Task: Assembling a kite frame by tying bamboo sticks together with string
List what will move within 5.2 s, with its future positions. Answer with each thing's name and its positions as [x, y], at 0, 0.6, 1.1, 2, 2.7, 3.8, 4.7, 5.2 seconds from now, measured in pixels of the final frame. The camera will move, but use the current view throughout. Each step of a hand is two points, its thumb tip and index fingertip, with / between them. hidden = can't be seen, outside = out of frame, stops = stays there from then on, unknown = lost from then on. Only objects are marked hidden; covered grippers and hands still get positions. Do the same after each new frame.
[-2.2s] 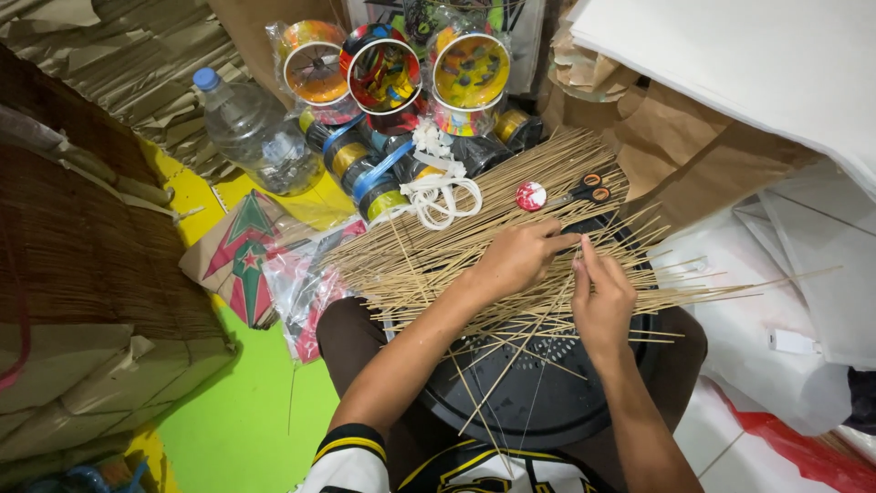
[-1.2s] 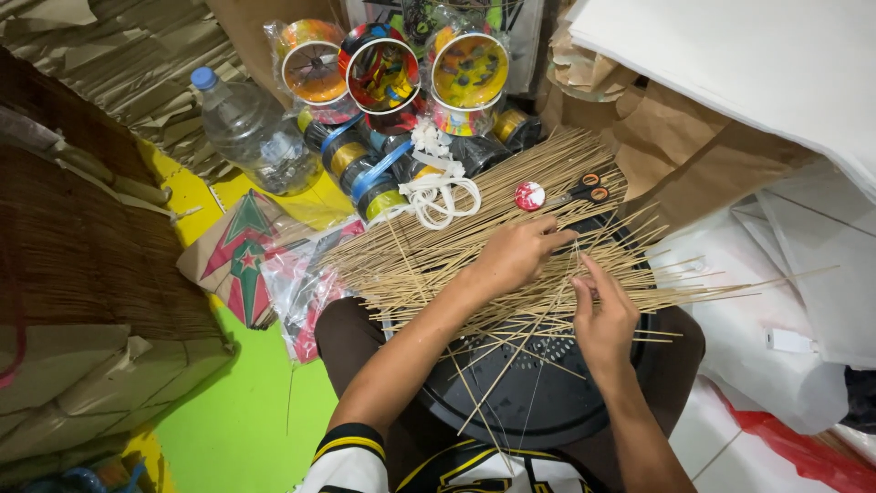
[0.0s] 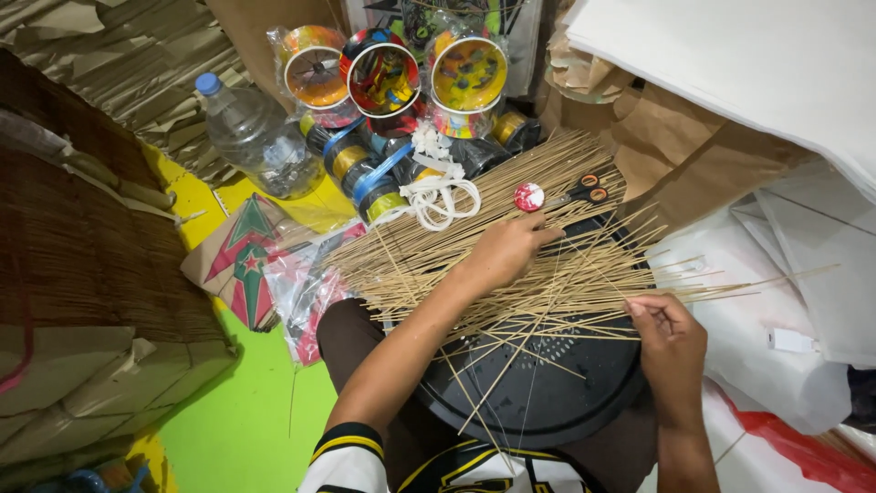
crossed bamboo kite frame: [416, 301] [406, 295] [391, 292] [385, 294] [381, 277] [414, 282] [428, 285] [442, 278]
thin white string: [534, 381] [525, 374] hidden hidden hidden [587, 251] hidden hidden
left hand: [529, 248]/[558, 229] [522, 224]/[547, 210] [508, 215]/[532, 214] [507, 266]/[540, 265] [510, 254]/[542, 260] [555, 314]/[559, 325] [574, 320]/[579, 329] [597, 320]/[607, 305]
right hand: [633, 310]/[627, 303] [653, 295]/[643, 289] [687, 288]/[677, 286] [699, 188]/[699, 184] [701, 234]/[689, 232] [596, 169]/[595, 169] [519, 240]/[516, 232] [510, 252]/[494, 246]

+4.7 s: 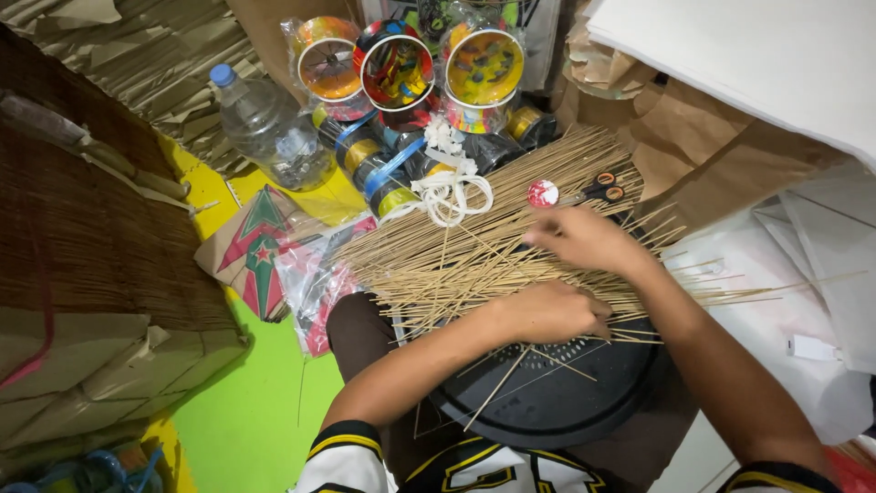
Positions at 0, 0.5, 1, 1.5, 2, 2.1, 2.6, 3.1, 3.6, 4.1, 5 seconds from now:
crossed bamboo kite frame: [438, 285] [452, 278] [488, 254] [495, 253] [494, 253] [495, 253] [494, 255] [496, 253] [499, 250] [504, 248] [510, 253]
left hand: [587, 323]/[592, 332] [611, 324]/[622, 310] [491, 223]/[488, 216] [496, 220]/[494, 215] [494, 225]/[492, 218] [494, 224]/[492, 215] [494, 224]/[490, 215] [495, 220]/[494, 212] [500, 212]/[502, 206] [505, 217]/[505, 211] [505, 223]/[510, 218]
right hand: [532, 241]/[529, 232] [522, 252]/[506, 246] [559, 232]/[544, 223] [518, 248]/[507, 233] [507, 233]/[499, 223] [503, 233]/[496, 224] [508, 243]/[497, 241] [518, 236]/[507, 234] [529, 206]/[514, 205] [513, 214]/[508, 209] [511, 224]/[515, 218]

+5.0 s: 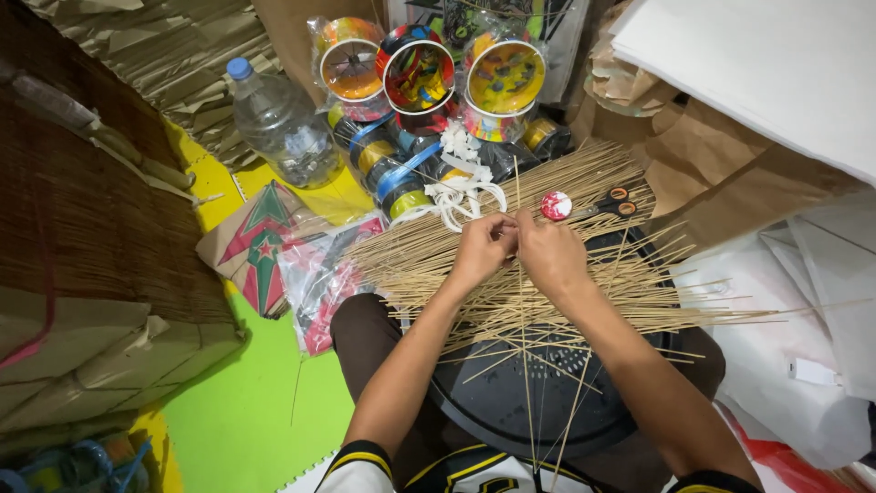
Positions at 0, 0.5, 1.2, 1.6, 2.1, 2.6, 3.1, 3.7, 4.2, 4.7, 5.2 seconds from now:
crossed bamboo kite frame: [520, 263] [515, 262] [439, 200] [437, 201] [461, 202] stops
left hand: [517, 233]/[521, 228] [517, 226]/[517, 222] [427, 162]/[430, 160] [426, 162]/[428, 157] [452, 169]/[455, 169] [451, 164]/[453, 162] [445, 163]/[447, 161] [446, 161]/[448, 158] [440, 163]/[442, 159] [451, 162]/[453, 164] [450, 169]/[453, 166]
right hand: [523, 234]/[526, 228] [535, 216]/[534, 210] [706, 204]/[699, 188] [725, 214]/[715, 200] [567, 162]/[555, 145] [569, 159]/[561, 144] [671, 147]/[668, 133] [634, 181]/[630, 168] [619, 282]/[617, 273] [561, 361]/[547, 350] [559, 365]/[533, 344]

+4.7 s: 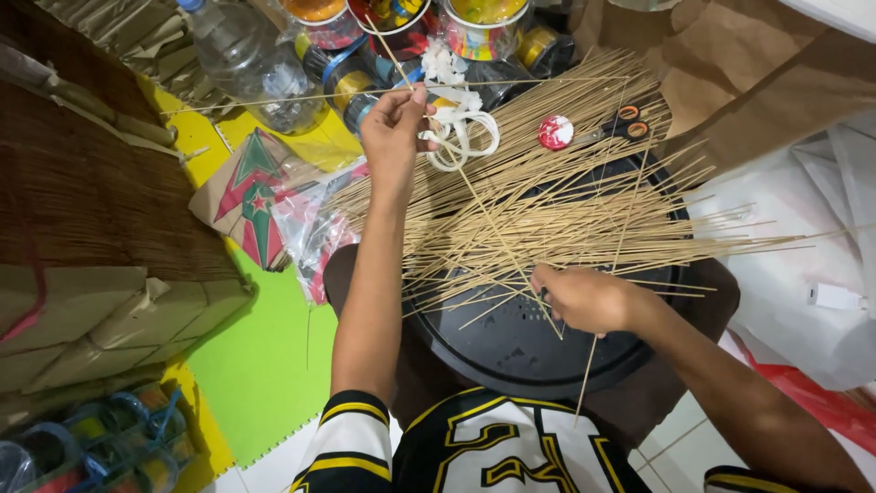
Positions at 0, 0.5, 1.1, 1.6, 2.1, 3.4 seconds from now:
crossed bamboo kite frame: [438, 129] [436, 132] [418, 128] [369, 120] [341, 121] [327, 121]
left hand: [419, 92]/[424, 93] [420, 100]/[425, 96] [393, 93]/[397, 91] [328, 88]/[338, 90] [301, 92]/[308, 96] [286, 88]/[292, 97]
right hand: [558, 305]/[543, 295] [557, 310]/[530, 288] [582, 298]/[568, 254] [647, 329]/[645, 289] [786, 286]/[776, 261] [546, 269]/[535, 264]

